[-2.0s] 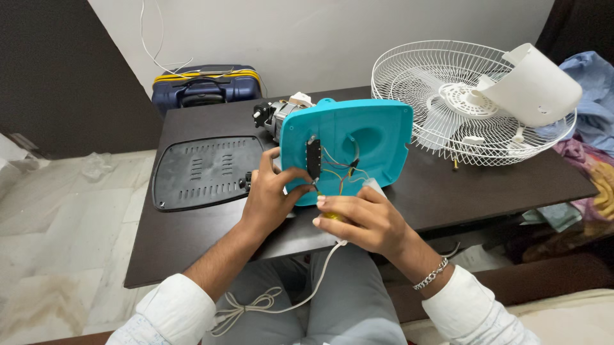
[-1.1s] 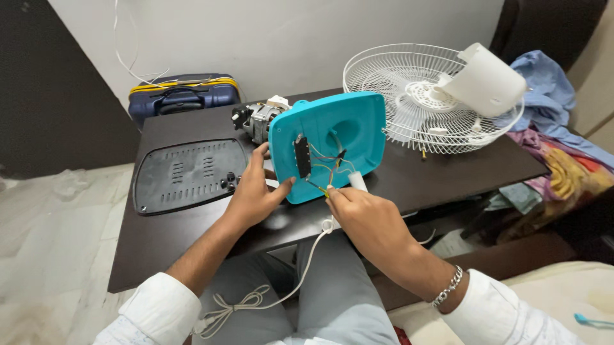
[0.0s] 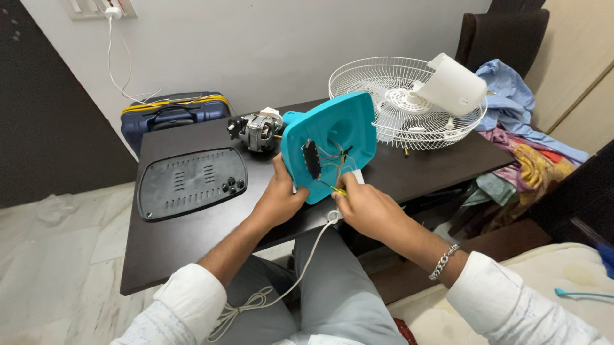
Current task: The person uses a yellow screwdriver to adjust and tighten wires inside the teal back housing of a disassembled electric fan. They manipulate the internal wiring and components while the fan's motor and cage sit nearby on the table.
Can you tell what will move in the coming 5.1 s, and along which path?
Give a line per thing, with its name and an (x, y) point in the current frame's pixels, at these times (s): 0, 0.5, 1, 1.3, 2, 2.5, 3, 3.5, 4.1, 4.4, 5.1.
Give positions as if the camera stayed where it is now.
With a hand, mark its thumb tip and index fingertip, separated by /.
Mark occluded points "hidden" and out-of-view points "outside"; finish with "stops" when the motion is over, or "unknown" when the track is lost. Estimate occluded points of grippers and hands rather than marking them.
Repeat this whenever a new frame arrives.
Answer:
teal fan base housing with wiring: (329, 146) (331, 147) (330, 149) (331, 147) (330, 146) (328, 146) (329, 148) (330, 148) (334, 149) (328, 148) (317, 153)
yellow screwdriver: (340, 192) (338, 192) (340, 192) (340, 191) (340, 192) (343, 191) (341, 189) (340, 194) (346, 200) (360, 193) (394, 142)
left hand: (305, 187)/(290, 150) (307, 189)/(291, 150) (308, 188)/(292, 152) (309, 189)/(292, 151) (310, 187)/(294, 151) (307, 187)/(290, 149) (309, 189)/(291, 150) (311, 190)/(294, 151) (314, 192)/(298, 152) (306, 182)/(292, 159) (290, 189)/(270, 155)
right hand: (336, 194)/(345, 190) (340, 202)/(347, 200) (354, 203)/(350, 191) (352, 198)/(351, 196) (353, 204)/(343, 185) (344, 188)/(350, 197) (359, 200)/(338, 176) (354, 205)/(341, 181) (347, 204)/(352, 190) (363, 202)/(364, 190) (373, 158)/(386, 150)

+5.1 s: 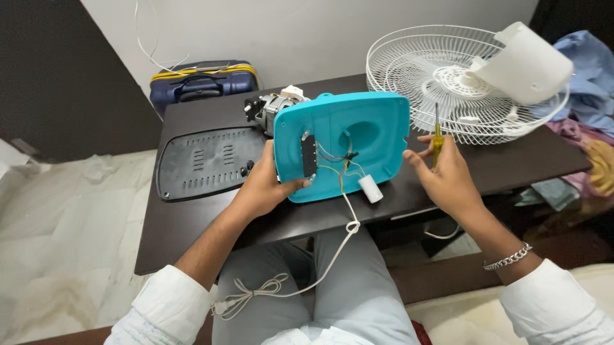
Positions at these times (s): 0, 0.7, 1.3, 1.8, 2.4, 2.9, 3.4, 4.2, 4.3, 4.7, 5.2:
teal fan base housing with wiring: (341, 145) (355, 143) (367, 137) (367, 138) (366, 139) (366, 134) (369, 132) (364, 131) (364, 132) (342, 140) (336, 140)
yellow screwdriver: (437, 137) (413, 156) (370, 215) (364, 211) (362, 211) (365, 198) (376, 183) (371, 187) (371, 185) (354, 174) (307, 216)
left hand: (306, 184)/(287, 143) (319, 183)/(298, 142) (339, 181)/(317, 141) (341, 183)/(318, 143) (340, 182)/(317, 145) (343, 186)/(322, 146) (347, 187)/(330, 152) (342, 183)/(326, 149) (335, 182)/(322, 147) (295, 175)/(289, 132) (289, 235)/(298, 212)
right hand: (408, 155)/(426, 145) (414, 168)/(412, 168) (369, 205)/(351, 200) (363, 200)/(344, 191) (360, 200)/(341, 191) (370, 196)/(350, 196) (385, 191)/(384, 192) (381, 196)/(376, 186) (379, 197)/(371, 183) (364, 185)/(355, 177) (310, 204)/(305, 209)

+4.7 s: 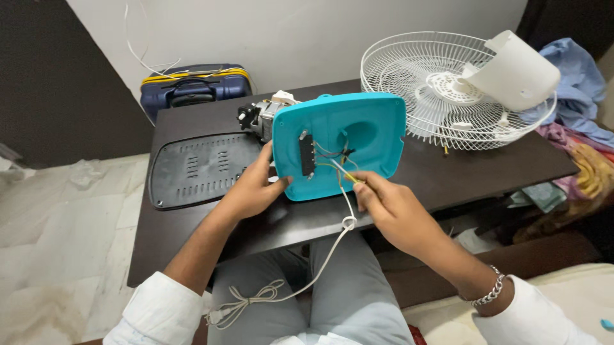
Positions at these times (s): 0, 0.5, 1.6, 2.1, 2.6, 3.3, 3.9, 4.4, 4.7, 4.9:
yellow screwdriver: (350, 177) (306, 220) (293, 197) (295, 193) (297, 192) (290, 181) (293, 184) (297, 186) stops
left hand: (292, 179)/(285, 137) (288, 240)/(297, 216) (280, 216)/(289, 210) (279, 217)/(286, 210) (283, 215)/(288, 211) (281, 201)/(288, 192) (281, 206)/(292, 198) (288, 210)/(291, 206) (292, 202)/(292, 201) (295, 199)/(301, 190)
right hand: (360, 188)/(351, 181) (308, 208)/(303, 213) (389, 135)/(397, 117) (390, 139)/(390, 124) (388, 140)/(389, 126) (388, 141)/(389, 118) (392, 142)/(388, 123) stops

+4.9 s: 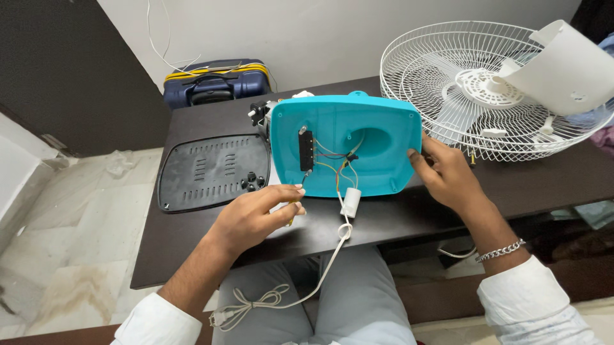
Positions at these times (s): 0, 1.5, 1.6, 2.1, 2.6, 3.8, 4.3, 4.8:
teal fan base housing with wiring: (345, 146) (337, 152) (333, 148) stops
yellow screwdriver: (296, 199) (274, 212) (273, 210) (274, 213) (271, 207) (270, 209) (270, 211) (274, 214)
left hand: (293, 211)/(299, 203) (278, 216)/(279, 205) (275, 215)/(279, 202) (275, 213)/(286, 201) (275, 206)/(285, 195) (283, 207)/(278, 199) (286, 209)/(280, 203) (283, 209)/(290, 197)
right hand: (410, 153)/(408, 128) (319, 165)/(320, 130) (317, 163)/(315, 133) (320, 142)/(336, 109) (331, 125)/(339, 90) (323, 118)/(340, 94) stops

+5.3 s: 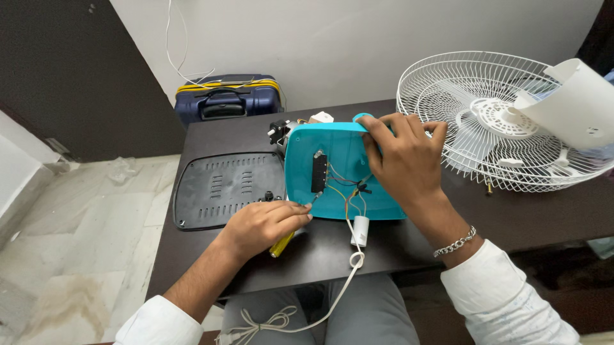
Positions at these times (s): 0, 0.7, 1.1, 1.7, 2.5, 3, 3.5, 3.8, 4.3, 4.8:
teal fan base housing with wiring: (351, 171) (355, 167) (359, 166) (359, 165) (359, 166) (359, 164) (366, 167) (366, 167) (361, 167) (357, 167)
yellow screwdriver: (290, 233) (291, 208) (289, 209) (299, 219) (299, 212) (292, 201) (334, 194) (364, 193) (466, 145) (444, 159)
left hand: (299, 223)/(306, 216) (307, 202)/(305, 199) (307, 199)/(304, 195) (310, 215)/(316, 198) (314, 204)/(310, 199) (321, 191)/(307, 190) (315, 196)/(318, 188) (323, 207)/(317, 182) (313, 197)/(307, 200) (311, 199)/(308, 201)
right hand: (364, 133)/(363, 119) (373, 131)/(367, 115) (358, 139)/(372, 112) (359, 143)/(375, 114) (361, 142)/(377, 115) (360, 142)/(379, 114) (349, 228)/(349, 167) (380, 206)/(377, 186) (465, 154)/(447, 152) (427, 161)/(427, 164)

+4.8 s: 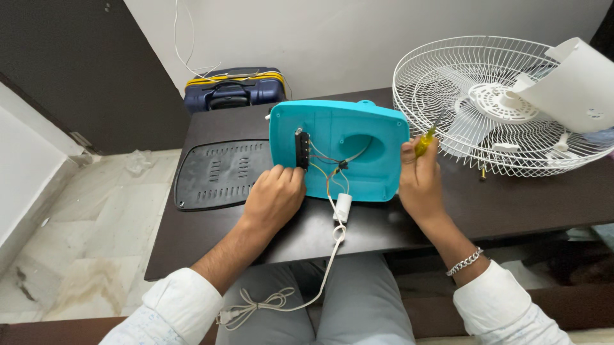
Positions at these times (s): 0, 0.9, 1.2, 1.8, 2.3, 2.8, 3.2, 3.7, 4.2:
yellow screwdriver: (425, 142) (420, 140) (421, 139) (419, 140) (424, 132) (435, 122) (440, 115) (441, 119) (363, 202)
left hand: (298, 183)/(295, 184) (294, 180)/(291, 182) (296, 179)/(291, 184) (300, 182)/(290, 186) (304, 181)/(290, 189) (312, 186)/(305, 184) (322, 190)/(308, 190) (302, 189)/(317, 186) (224, 187)/(238, 153)
right hand: (407, 143)/(410, 147) (396, 144)/(406, 147) (398, 144)/(406, 146) (397, 145)/(406, 146) (402, 138)/(410, 138) (413, 130)/(419, 133) (419, 123)/(424, 126) (419, 130)/(422, 135) (362, 216)/(357, 183)

